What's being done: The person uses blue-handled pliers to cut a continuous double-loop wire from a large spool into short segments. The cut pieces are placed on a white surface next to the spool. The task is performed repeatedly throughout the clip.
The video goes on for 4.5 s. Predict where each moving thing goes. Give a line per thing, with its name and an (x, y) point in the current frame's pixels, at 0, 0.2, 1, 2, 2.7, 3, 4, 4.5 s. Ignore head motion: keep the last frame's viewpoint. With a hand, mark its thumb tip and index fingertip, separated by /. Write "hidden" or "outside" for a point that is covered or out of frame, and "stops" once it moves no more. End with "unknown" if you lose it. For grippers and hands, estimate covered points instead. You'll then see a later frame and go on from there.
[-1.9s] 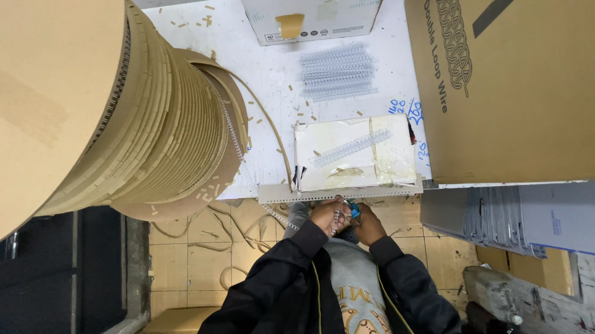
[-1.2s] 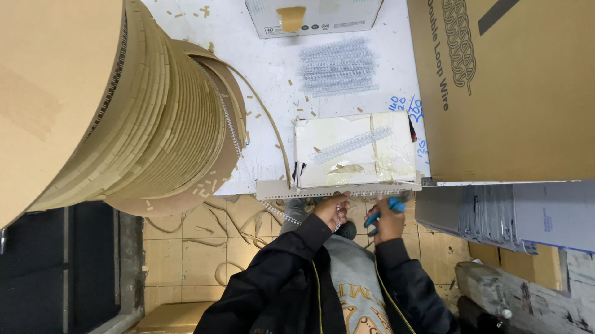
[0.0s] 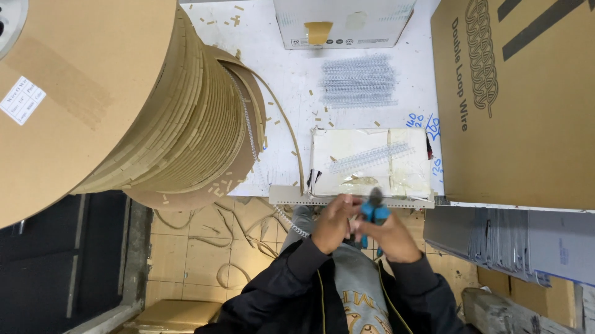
blue-handled pliers: (374, 213) (354, 228) (354, 234) (380, 250) (429, 216) (430, 218) (363, 221) (358, 215)
long double-loop wire strand: (290, 223) (283, 234) hidden (263, 228) (287, 212) (277, 216) (284, 209) (285, 209)
left hand: (350, 197)/(363, 201) (348, 230)/(345, 245) (55, 13)/outside (358, 263)/(351, 270) (342, 230)/(335, 238) (342, 219)/(339, 229) (345, 207)/(345, 214) (352, 205)/(354, 208)
right hand: (351, 221)/(351, 216) (337, 240)/(339, 244) (339, 235)/(336, 236) (358, 254)/(352, 244) (416, 205)/(422, 208) (415, 205)/(421, 208) (354, 226)/(358, 221) (350, 218)/(353, 219)

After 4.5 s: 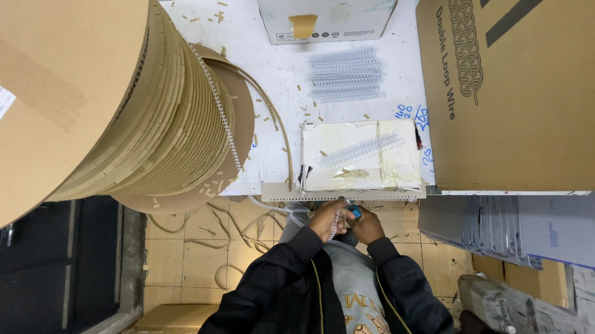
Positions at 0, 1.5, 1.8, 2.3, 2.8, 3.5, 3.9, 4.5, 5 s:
blue-handled pliers: (354, 212) (400, 176) (371, 209) (418, 211) (424, 211) (376, 219) (353, 213) (405, 212) (416, 213)
long double-loop wire strand: (281, 210) (275, 211) (280, 212) (292, 213) (282, 214) (290, 216) (291, 216) (291, 216) (285, 224)
left hand: (348, 203)/(349, 205) (327, 184)/(325, 167) (345, 192)/(356, 208) (348, 232)/(340, 238) (347, 213)/(343, 222) (339, 199)/(341, 211) (342, 201)/(347, 208) (350, 202)/(348, 205) (342, 214)/(344, 206)
right hand: (346, 215)/(350, 216) (391, 168)/(381, 163) (346, 219)/(348, 211) (405, 199)/(407, 205) (410, 201)/(413, 203) (365, 220)/(365, 222) (352, 218)/(355, 212) (393, 199)/(390, 210) (404, 199)/(402, 207)

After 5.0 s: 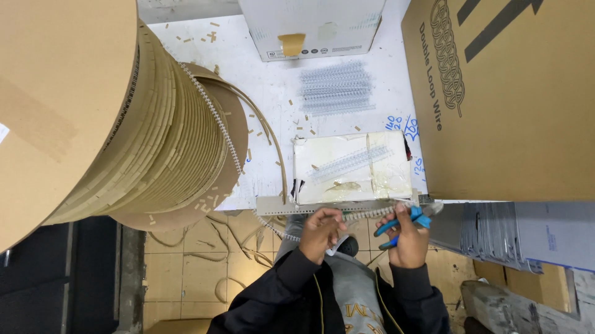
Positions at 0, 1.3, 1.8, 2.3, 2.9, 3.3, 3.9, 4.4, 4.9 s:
blue-handled pliers: (411, 217) (416, 215) (419, 218) (417, 218) (356, 227) (350, 222) (351, 225) (400, 216) (406, 208)
left hand: (338, 221)/(340, 213) (352, 243)/(343, 251) (343, 223)/(336, 236) (342, 212)/(342, 222) (337, 212)/(343, 216) (338, 212)/(342, 212) (349, 207)/(347, 215) (349, 211)/(350, 211) (335, 204)/(339, 198)
right hand: (398, 204)/(397, 212) (402, 205)/(406, 208) (406, 208)/(411, 210) (404, 206)/(410, 210) (349, 232)/(353, 227) (346, 225)/(351, 219) (346, 233)/(351, 237) (394, 201)/(391, 210) (391, 197)/(392, 200)

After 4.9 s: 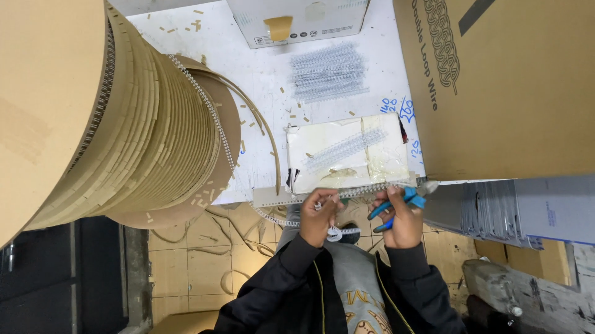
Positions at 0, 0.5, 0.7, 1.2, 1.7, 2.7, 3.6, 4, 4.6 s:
blue-handled pliers: (405, 199) (372, 182) (342, 214) (338, 228) (350, 237) (399, 243) (362, 269) (311, 240) (321, 227)
long double-loop wire strand: (281, 222) (268, 222) (272, 220) (278, 218) (299, 214) (293, 230) (265, 270) (285, 225) (289, 219)
short cut wire segment: (366, 190) (345, 150) hidden hidden hidden hidden hidden hidden hidden
left hand: (334, 198)/(337, 191) (310, 183)/(325, 183) (306, 191)/(325, 202) (292, 221)/(306, 238) (324, 232)/(318, 232) (265, 223)/(267, 215) (255, 221)/(261, 220) (274, 217)/(287, 212) (286, 216)/(285, 214)
right hand: (390, 188)/(391, 191) (350, 185)/(349, 179) (328, 225)/(326, 213) (325, 237)/(328, 239) (330, 250)/(332, 242) (372, 247)/(367, 243) (338, 286)/(336, 285) (298, 251)/(302, 237) (308, 231)/(311, 228)

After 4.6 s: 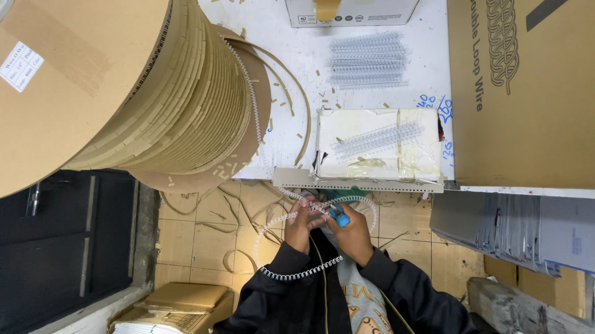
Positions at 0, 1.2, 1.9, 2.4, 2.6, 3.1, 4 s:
blue-handled pliers: (338, 216) (384, 225) (428, 211) (420, 207) (420, 206) (423, 206) (361, 209)
long double-loop wire strand: (307, 204) (359, 237) (337, 219) (360, 196) (356, 196) (343, 191) (347, 222)
left hand: (304, 200)/(302, 199) (359, 245)/(354, 254) (337, 233)/(336, 232) (360, 202)/(359, 212) (359, 203)/(355, 210) (355, 193)/(355, 203) (360, 193)/(359, 200)
right hand: (324, 218)/(328, 215) (372, 218)/(365, 218) (418, 196)/(417, 199) (413, 193)/(410, 197) (411, 192)/(409, 197) (418, 189)/(413, 197) (355, 214)/(359, 221)

